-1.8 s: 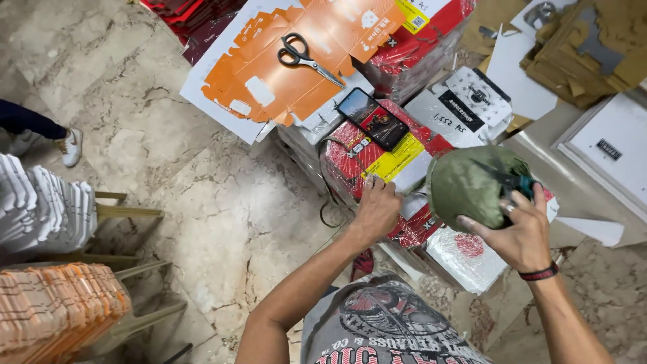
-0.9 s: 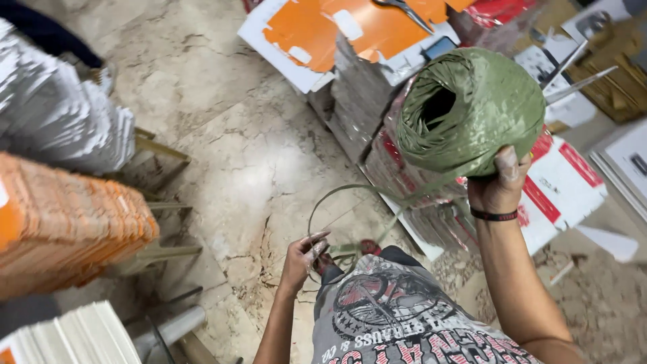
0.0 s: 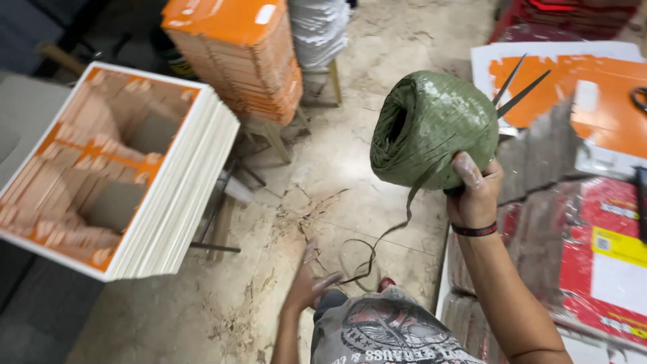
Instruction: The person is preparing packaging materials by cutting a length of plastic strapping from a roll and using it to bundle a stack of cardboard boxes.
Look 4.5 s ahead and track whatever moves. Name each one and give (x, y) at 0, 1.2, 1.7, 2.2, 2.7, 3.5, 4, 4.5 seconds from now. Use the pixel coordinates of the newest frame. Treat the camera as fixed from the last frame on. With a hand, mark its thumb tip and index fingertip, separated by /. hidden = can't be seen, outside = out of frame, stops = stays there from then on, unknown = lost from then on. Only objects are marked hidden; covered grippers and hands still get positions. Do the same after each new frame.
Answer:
green plastic twine roll: (435, 129) hidden outside (248, 14) (246, 9) (246, 12) (246, 12) hidden
teal-handled scissors: (500, 106) hidden outside outside outside outside hidden hidden
length of green plastic twine: (359, 258) hidden hidden (233, 163) (231, 138) (232, 137) (223, 126) (169, 205)

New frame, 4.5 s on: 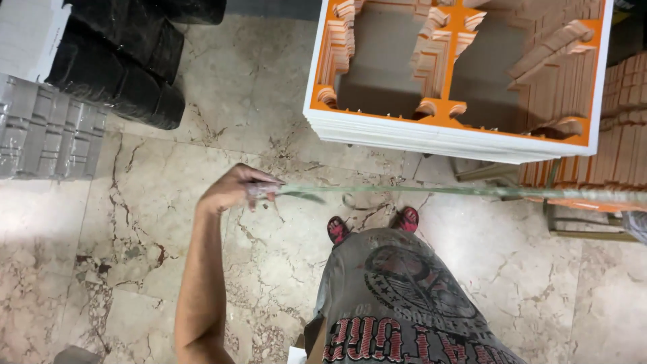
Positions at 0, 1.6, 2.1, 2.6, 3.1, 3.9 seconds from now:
length of green plastic twine: (404, 189) (468, 210) (434, 181) (308, 108) (315, 125) (318, 139)
left hand: (264, 195)/(275, 183) (387, 204)/(380, 202) (415, 178)/(418, 182) (269, 114)/(276, 111) (316, 137)/(318, 139) (318, 138)/(321, 141)
right hand: (616, 223)/(607, 214) (602, 206)/(590, 199) (443, 189)/(450, 189) (340, 99)/(339, 103) (305, 104)/(308, 110) (315, 114)/(317, 121)

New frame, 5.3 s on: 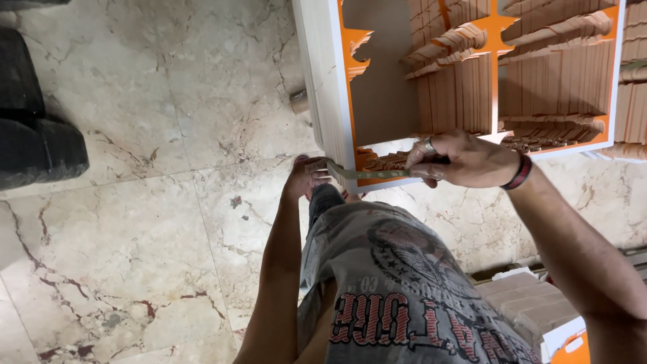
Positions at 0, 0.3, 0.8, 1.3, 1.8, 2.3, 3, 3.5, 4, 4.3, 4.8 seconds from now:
length of green plastic twine: (366, 174) (378, 184) (492, 277) (515, 323) outside outside (498, 321) (471, 313) (445, 304) (445, 307) (474, 325)
left hand: (326, 159)/(330, 158) (304, 159)/(292, 141) (477, 281)/(472, 276) (499, 341)/(502, 339) outside outside (504, 267)/(515, 269) (507, 241)/(519, 242) (495, 235)/(504, 246) (505, 244)/(507, 257) (528, 304)/(516, 313)
right hand: (416, 173)/(412, 176) (425, 200)/(421, 192) (511, 289)/(514, 285) (506, 342)/(505, 346) outside outside (507, 362)/(505, 361) unknown

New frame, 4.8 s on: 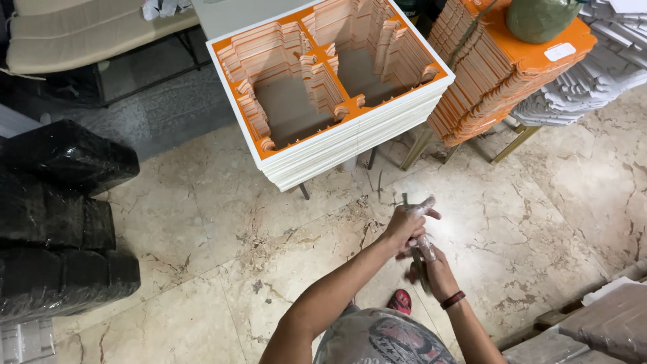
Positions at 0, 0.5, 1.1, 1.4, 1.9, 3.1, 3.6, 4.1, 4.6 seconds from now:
teal-handled scissors: hidden hidden hidden hidden outside hidden (461, 132) (423, 134) (420, 134)
length of green plastic twine: (417, 253) (406, 236) (396, 234) (378, 230) (365, 220) (414, 135) (398, 113) (389, 118) (386, 114)
left hand: (434, 200)/(439, 220) (397, 208)/(413, 219) (402, 223)/(410, 229) (372, 226)/(372, 233) (345, 235)/(349, 246) (409, 146)/(408, 157) (396, 121)/(400, 127) (384, 125)/(389, 133) (384, 121)/(391, 128)
right hand: (421, 239)/(408, 251) (413, 245)/(401, 257) (399, 244)/(385, 260) (402, 251)/(406, 249) (509, 142)/(506, 136) unknown

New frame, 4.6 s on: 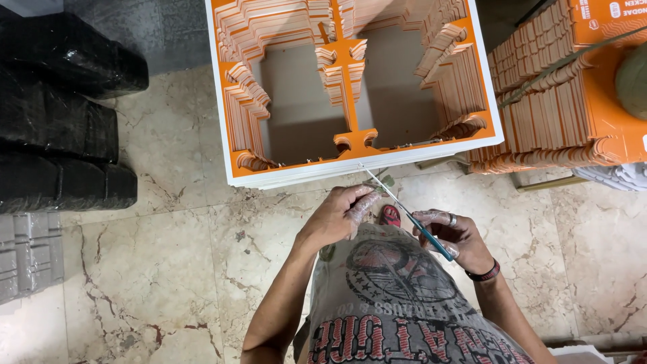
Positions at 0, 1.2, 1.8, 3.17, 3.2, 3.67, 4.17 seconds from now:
teal-handled scissors: (414, 221) (451, 233) (456, 231) (626, 137) stops
length of green plastic twine: (381, 186) (406, 188) (423, 187) (484, 182) (483, 183) (424, 212) (374, 249)
left hand: (375, 197)/(381, 205) (418, 217)/(434, 197) (429, 208)/(435, 201) (482, 189)/(480, 184) (481, 191)/(478, 185) (419, 224)/(427, 202) (375, 215)/(397, 216)
right hand: (426, 245)/(417, 216) (475, 270)/(455, 233) (477, 263)/(458, 230) (511, 193)/(515, 171) (502, 196)/(507, 173) (439, 217)/(440, 211) (381, 270)/(380, 274)

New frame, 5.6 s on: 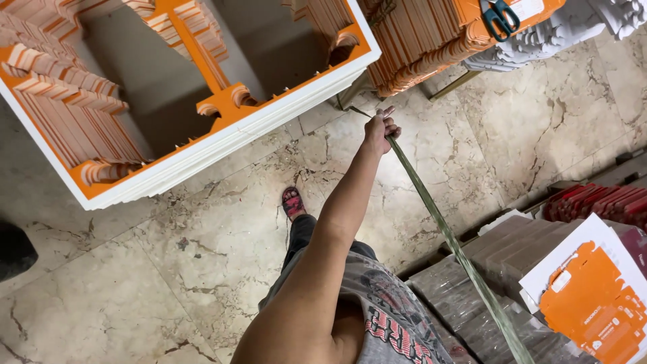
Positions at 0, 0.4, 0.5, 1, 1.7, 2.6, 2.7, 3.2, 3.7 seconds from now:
teal-handled scissors: (497, 14) (497, 14) (497, 14) (497, 14) (497, 14) outside (482, 0) (444, 127) (415, 170)
length of green plastic twine: (445, 231) (373, 212) (351, 211) (321, 159) (372, 98) (400, 58) (401, 56) (381, 68) (363, 104)
left hand: (379, 112)/(395, 107) (369, 103)/(403, 136) (360, 107)/(392, 152) (325, 142)/(335, 174) (365, 101)/(370, 117) (386, 85)/(398, 78) (390, 76)/(403, 76) (374, 80)/(386, 83) (354, 115)/(368, 113)

